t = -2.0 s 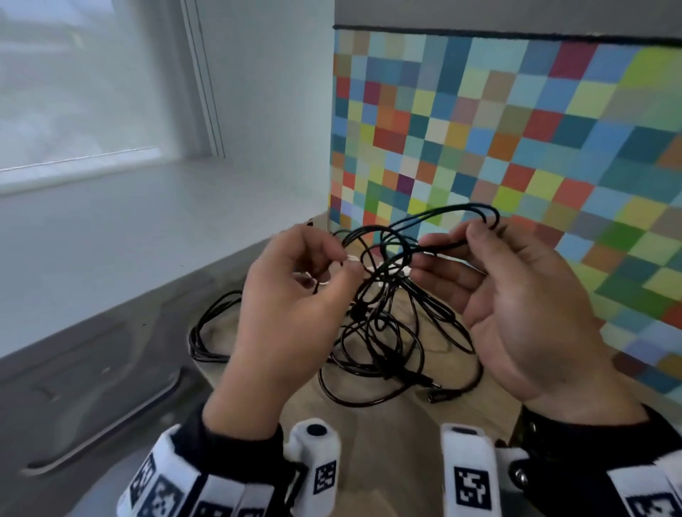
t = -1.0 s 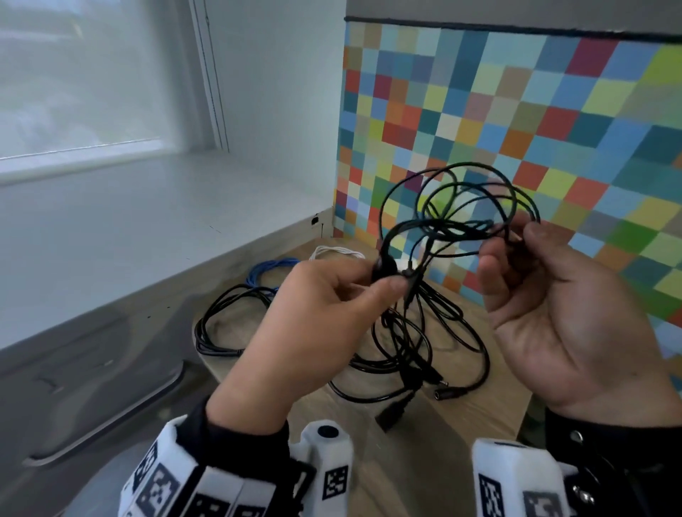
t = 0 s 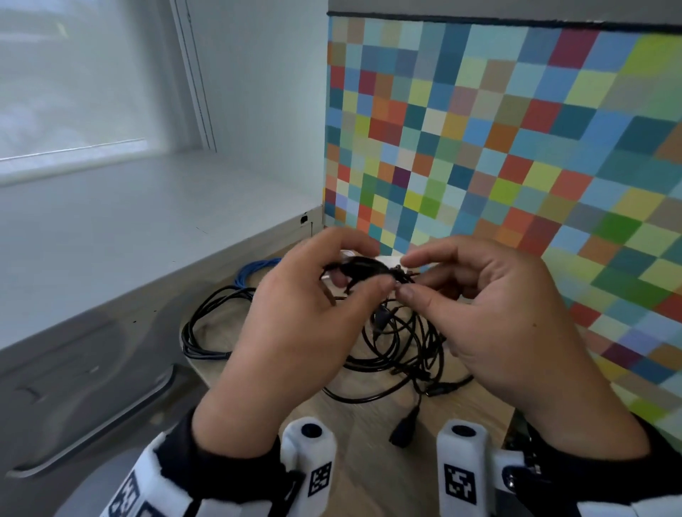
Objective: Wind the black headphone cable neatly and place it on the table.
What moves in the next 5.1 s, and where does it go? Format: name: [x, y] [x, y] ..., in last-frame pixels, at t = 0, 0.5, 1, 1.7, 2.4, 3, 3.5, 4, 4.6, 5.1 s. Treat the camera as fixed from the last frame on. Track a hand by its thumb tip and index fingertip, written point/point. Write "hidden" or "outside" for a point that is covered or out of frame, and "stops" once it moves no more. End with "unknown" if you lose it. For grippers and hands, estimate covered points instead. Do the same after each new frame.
black headphone cable with inline control: [384, 279] [372, 271] [368, 293] [362, 319] [368, 336] [409, 371] [353, 339] [362, 327] [373, 323] [354, 325]
left hand: [394, 281]/[386, 254] [246, 237]/[265, 203] [368, 293]/[388, 261] [372, 306]/[350, 283] [379, 340]/[332, 310] [400, 365]/[386, 359] [343, 260]/[337, 277] [321, 245]/[321, 260] [352, 262]/[351, 254] [340, 249]/[341, 253]
right hand: [397, 292]/[401, 269] [445, 258]/[445, 251] [404, 294]/[384, 296] [383, 313]/[362, 304] [381, 315]/[380, 320] [417, 270]/[416, 276] [343, 347]/[349, 303] [409, 279]/[396, 270] [334, 353]/[373, 293] [417, 318]/[373, 310]

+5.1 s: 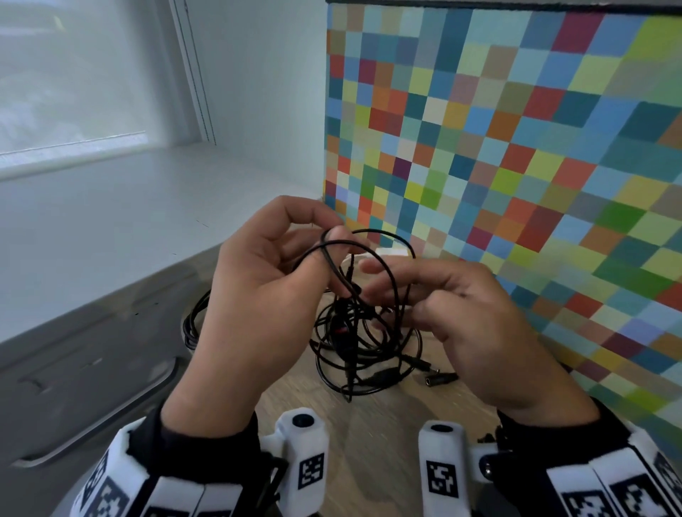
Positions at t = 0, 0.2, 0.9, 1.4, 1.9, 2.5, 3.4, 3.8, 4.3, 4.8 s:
black headphone cable with inline control: [354, 314] [356, 315] [387, 297] [381, 313] [368, 302] [358, 283] [362, 280] [341, 281] [367, 308] [329, 273]
left hand: [339, 238]/[341, 242] [345, 238]/[345, 245] [308, 326]/[353, 301] [370, 296]/[379, 289] [339, 252]/[355, 260] [307, 230]/[297, 201] [303, 238]/[297, 277] [273, 230]/[285, 251] [340, 257]/[330, 291] [264, 213]/[291, 235]
right hand: [417, 308]/[373, 300] [428, 277]/[427, 269] [473, 236]/[462, 223] [434, 254]/[423, 232] [397, 277]/[419, 294] [387, 281]/[398, 287] [517, 211]/[518, 231] [419, 271]/[427, 271] [488, 220]/[493, 266] [499, 216]/[468, 230]

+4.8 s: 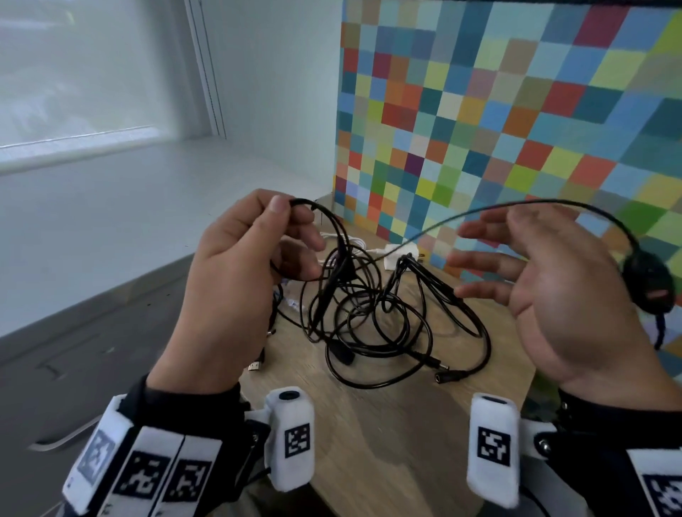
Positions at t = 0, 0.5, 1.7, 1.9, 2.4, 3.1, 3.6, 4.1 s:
black headphone cable with inline control: [343, 267] [366, 272] [432, 275] [432, 276] [436, 277] [433, 285] [437, 304] [425, 290]
left hand: [280, 205]/[307, 228] [293, 203]/[325, 221] [327, 279]/[346, 209] [321, 296]/[354, 292] [387, 303]/[378, 317] [327, 260]/[348, 243] [336, 261]/[339, 278] [258, 210]/[256, 215]
right hand: [516, 212]/[484, 226] [465, 250]/[432, 236] [491, 243]/[487, 239] [490, 242]/[487, 239] [490, 240]/[488, 236] [492, 240]/[490, 230] [476, 253]/[477, 232] [465, 253]/[458, 243]

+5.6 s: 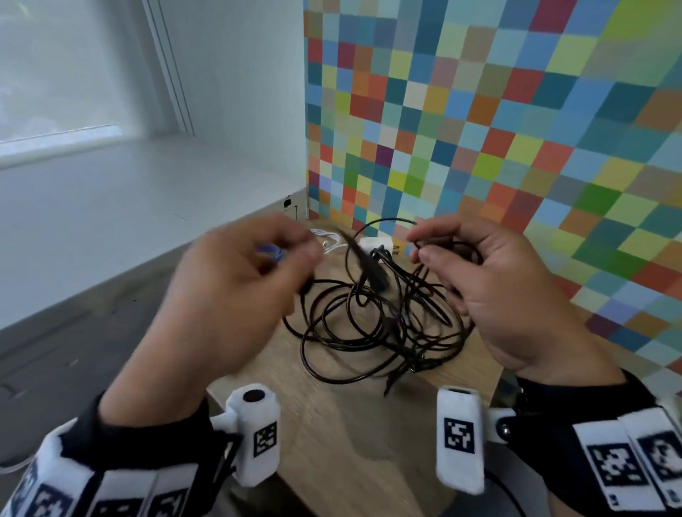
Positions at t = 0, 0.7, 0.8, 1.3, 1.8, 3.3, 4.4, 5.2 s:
black headphone cable with inline control: [410, 298] [391, 323] [395, 328] [366, 280] [371, 291] [346, 312] [361, 292] [350, 298]
left hand: [322, 247]/[321, 261] [353, 297]/[345, 265] [398, 348]/[382, 285] [344, 266]/[349, 254] [317, 235]/[323, 246] [336, 271]/[368, 251] [334, 284]/[333, 295] [333, 277]/[349, 279]
right hand: [422, 253]/[411, 241] [462, 210]/[413, 199] [456, 203]/[404, 193] [481, 227]/[400, 226] [407, 257]/[400, 256] [375, 259]/[347, 265] [407, 254]/[386, 245] [362, 296]/[347, 257]

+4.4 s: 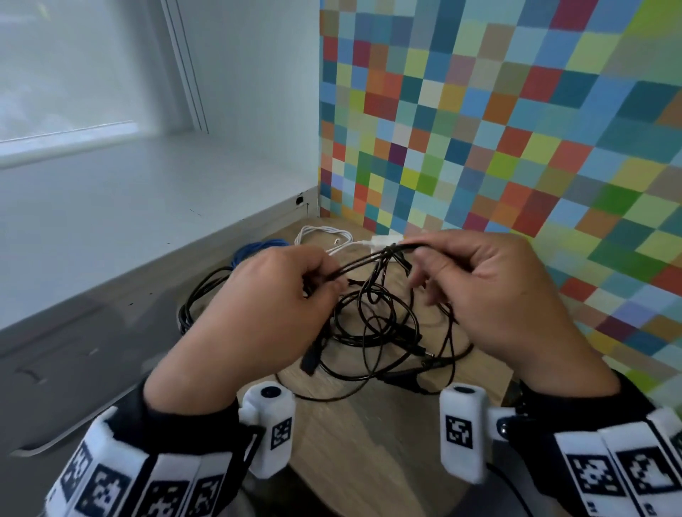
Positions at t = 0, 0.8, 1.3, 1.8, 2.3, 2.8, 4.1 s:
black headphone cable with inline control: [375, 288] [364, 294] [364, 287] [344, 288] [359, 305] [369, 289] [357, 273]
left hand: [348, 280]/[347, 291] [347, 273]/[364, 275] [340, 285]/[325, 302] [333, 235]/[338, 254] [348, 248]/[352, 263] [295, 229]/[301, 247] [299, 219]/[318, 223]
right hand: [421, 251]/[400, 242] [376, 292]/[362, 253] [508, 201]/[497, 224] [460, 234]/[452, 253] [402, 285]/[384, 275] [470, 220]/[458, 241] [453, 246]/[435, 255]

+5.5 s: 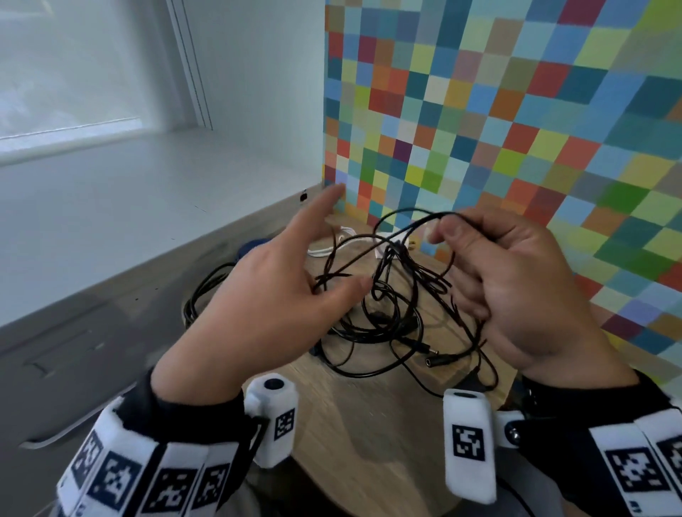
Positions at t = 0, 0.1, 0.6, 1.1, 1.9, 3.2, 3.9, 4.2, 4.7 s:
black headphone cable with inline control: [389, 250] [410, 234] [414, 211] [422, 198] [385, 257] [377, 251] [413, 252] [467, 220] [445, 242]
left hand: [376, 281]/[360, 183] [350, 273]/[351, 215] [281, 206]/[301, 221] [267, 207]/[275, 248] [344, 230]/[367, 247] [285, 193]/[328, 217] [405, 310]/[399, 306] [333, 272]/[310, 292] [305, 259]/[322, 257]
right hand: [454, 223]/[434, 240] [480, 205]/[462, 224] [541, 196]/[526, 207] [554, 201]/[537, 215] [400, 256]/[373, 256] [382, 275]/[370, 292] [436, 231]/[420, 245] [530, 186]/[519, 197] [475, 213]/[459, 224]

